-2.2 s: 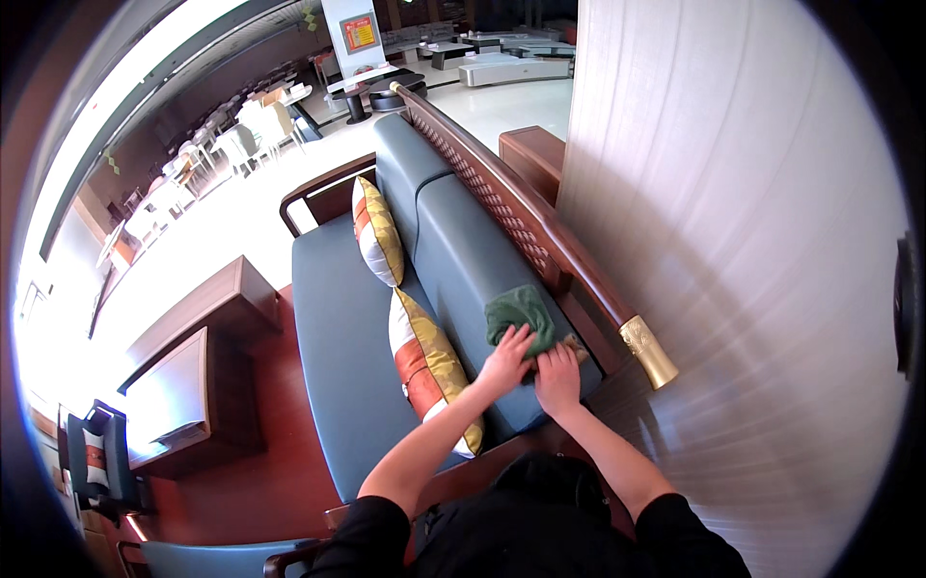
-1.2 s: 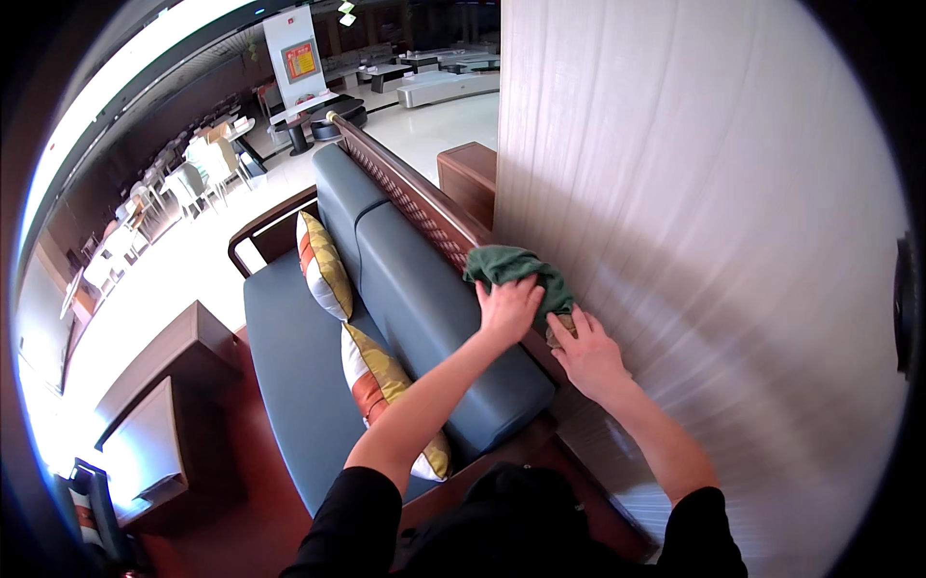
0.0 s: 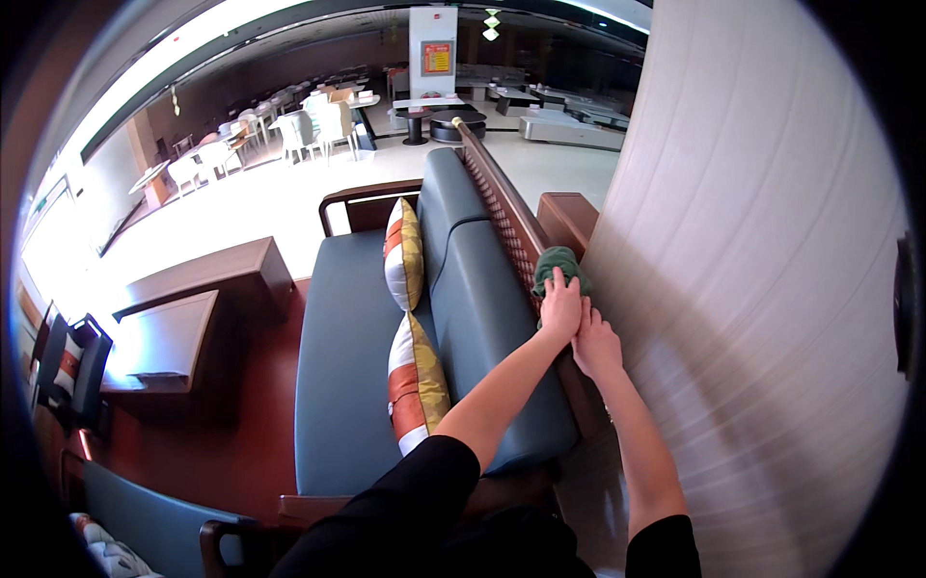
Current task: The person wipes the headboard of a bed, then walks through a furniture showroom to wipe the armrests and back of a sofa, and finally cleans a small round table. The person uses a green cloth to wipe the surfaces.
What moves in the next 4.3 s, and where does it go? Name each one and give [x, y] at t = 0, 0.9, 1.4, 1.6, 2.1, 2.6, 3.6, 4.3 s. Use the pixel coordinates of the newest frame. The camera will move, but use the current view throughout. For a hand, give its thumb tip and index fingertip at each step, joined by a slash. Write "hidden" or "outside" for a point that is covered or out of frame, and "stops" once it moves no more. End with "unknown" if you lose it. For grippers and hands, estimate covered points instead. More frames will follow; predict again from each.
green cloth: [557, 269] [569, 301] [548, 260] [542, 253] [557, 276] [591, 345] [218, 513] [139, 496]
small tan rag: hidden [606, 360] hidden hidden hidden hidden [232, 500] [152, 474]
left hand: [580, 297]/[574, 277] [607, 335]/[584, 299] [583, 287]/[561, 251] [576, 278]/[556, 245] [580, 305]/[581, 292] [587, 377]/[588, 361] [200, 493]/[214, 487] [135, 482]/[139, 476]
right hand: [572, 335]/[588, 297] [584, 367]/[623, 339] [570, 346]/[599, 321] [560, 325]/[589, 302] [556, 341]/[593, 300] [587, 395]/[603, 367] [225, 506]/[225, 494] [147, 479]/[151, 486]

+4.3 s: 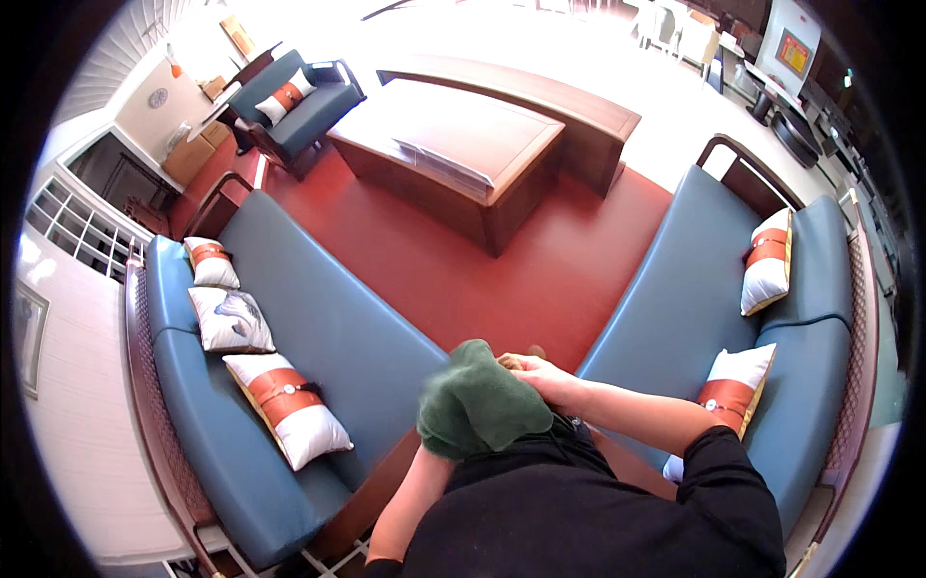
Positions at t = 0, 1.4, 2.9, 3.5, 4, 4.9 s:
green cloth: [480, 403] [631, 95] [709, 48] [722, 48] [733, 47] [758, 57]
small tan rag: [508, 363] [663, 133] [722, 79] [735, 71] [742, 65] [770, 75]
left hand: [490, 383]/[499, 370] [652, 105]/[656, 101] [719, 54]/[718, 52] [729, 54]/[728, 52] [738, 51]/[737, 50] [762, 61]/[761, 59]
right hand: [496, 370]/[483, 370] [670, 127]/[653, 126] [727, 78]/[720, 77] [734, 67]/[731, 69] [742, 62]/[739, 65] [771, 73]/[768, 75]

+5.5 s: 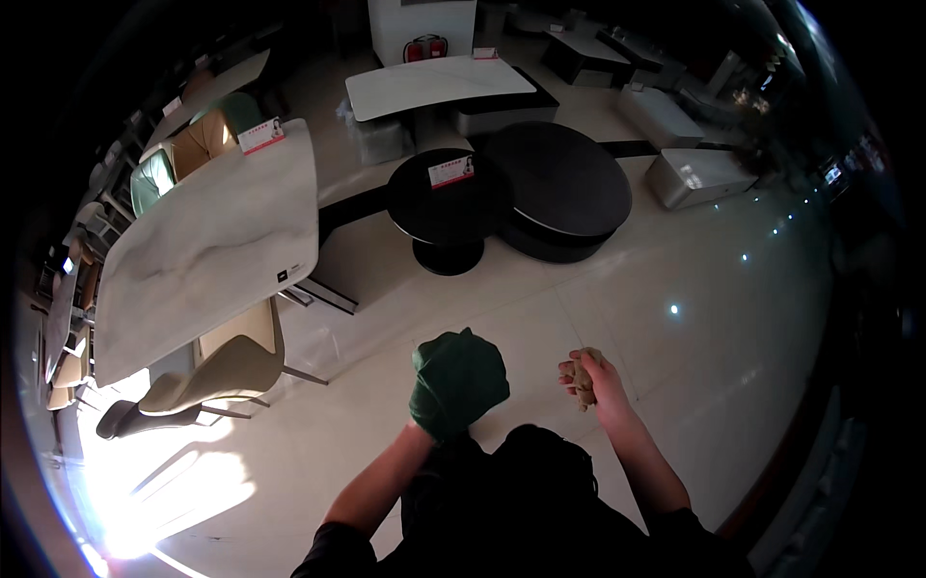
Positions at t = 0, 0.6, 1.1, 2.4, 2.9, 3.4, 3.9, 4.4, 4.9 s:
green cloth: [457, 380] [459, 248] [427, 224] [424, 233] [474, 207] [465, 212] [466, 217] [470, 178] [432, 218]
small tan rag: [583, 379] [535, 238] [511, 220] [446, 218] [496, 194] [467, 199] [464, 206] [482, 163] [422, 214]
clear acrylic sign holder with red and white card: [451, 171] [451, 171] [451, 171] [451, 171] [451, 171] [448, 170] [449, 179] [447, 190] [441, 205]
left hand: [495, 381]/[487, 378] [485, 246]/[478, 245] [438, 220]/[434, 216] [447, 250]/[441, 232] [474, 212]/[467, 205] [430, 179]/[415, 188] [414, 195]/[414, 196] [411, 208]/[412, 209] [405, 222]/[406, 223]
right hand: [581, 353]/[568, 356] [532, 228]/[529, 239] [504, 218]/[506, 224] [448, 230]/[438, 217] [487, 212]/[488, 193] [473, 214]/[458, 203] [463, 220]/[451, 212] [472, 179]/[469, 166] [434, 223]/[421, 219]

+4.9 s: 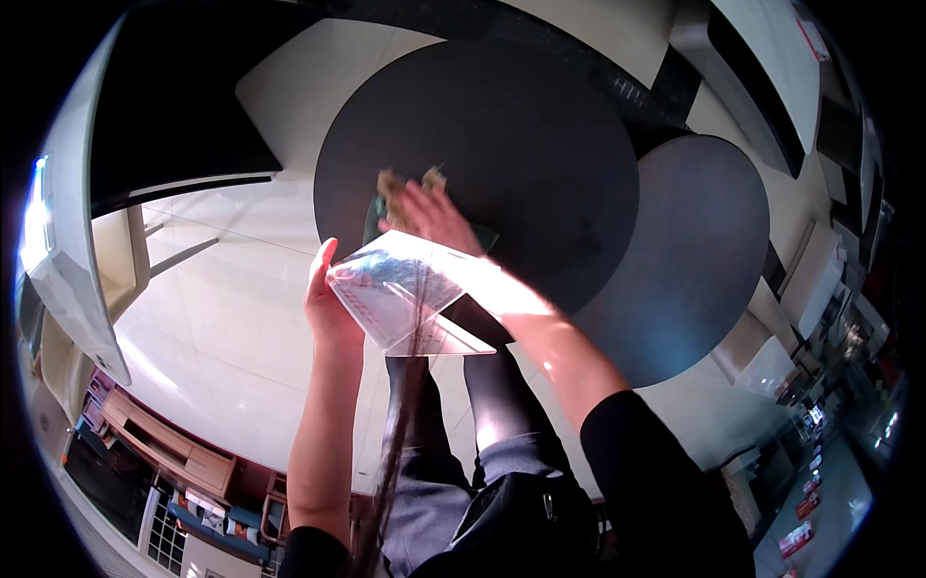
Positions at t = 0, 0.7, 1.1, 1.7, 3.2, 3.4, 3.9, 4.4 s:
green cloth: [412, 223] [414, 223] [492, 90] [477, 293] [541, 259] [573, 311] [550, 299] [547, 259]
small tan rag: [405, 191] [350, 227] [546, 58] [505, 254] [583, 295] [623, 329] [602, 294] [585, 260]
clear acrylic sign holder with red and white card: [409, 292] [406, 315] [422, 313] [433, 302] [457, 336] [468, 312] [472, 348] [468, 326]
left hand: [315, 263]/[332, 238] [323, 279]/[338, 253] [341, 272]/[366, 245] [352, 266]/[372, 247] [375, 356]/[373, 303] [403, 373]/[351, 286] [411, 394]/[379, 310] [380, 350]/[372, 274]
right hand: [407, 238]/[389, 210] [369, 242]/[343, 223] [490, 94]/[494, 57] [469, 308]/[472, 268] [527, 301]/[562, 276] [553, 328]/[592, 308] [543, 297]/[562, 276] [551, 271]/[564, 255]

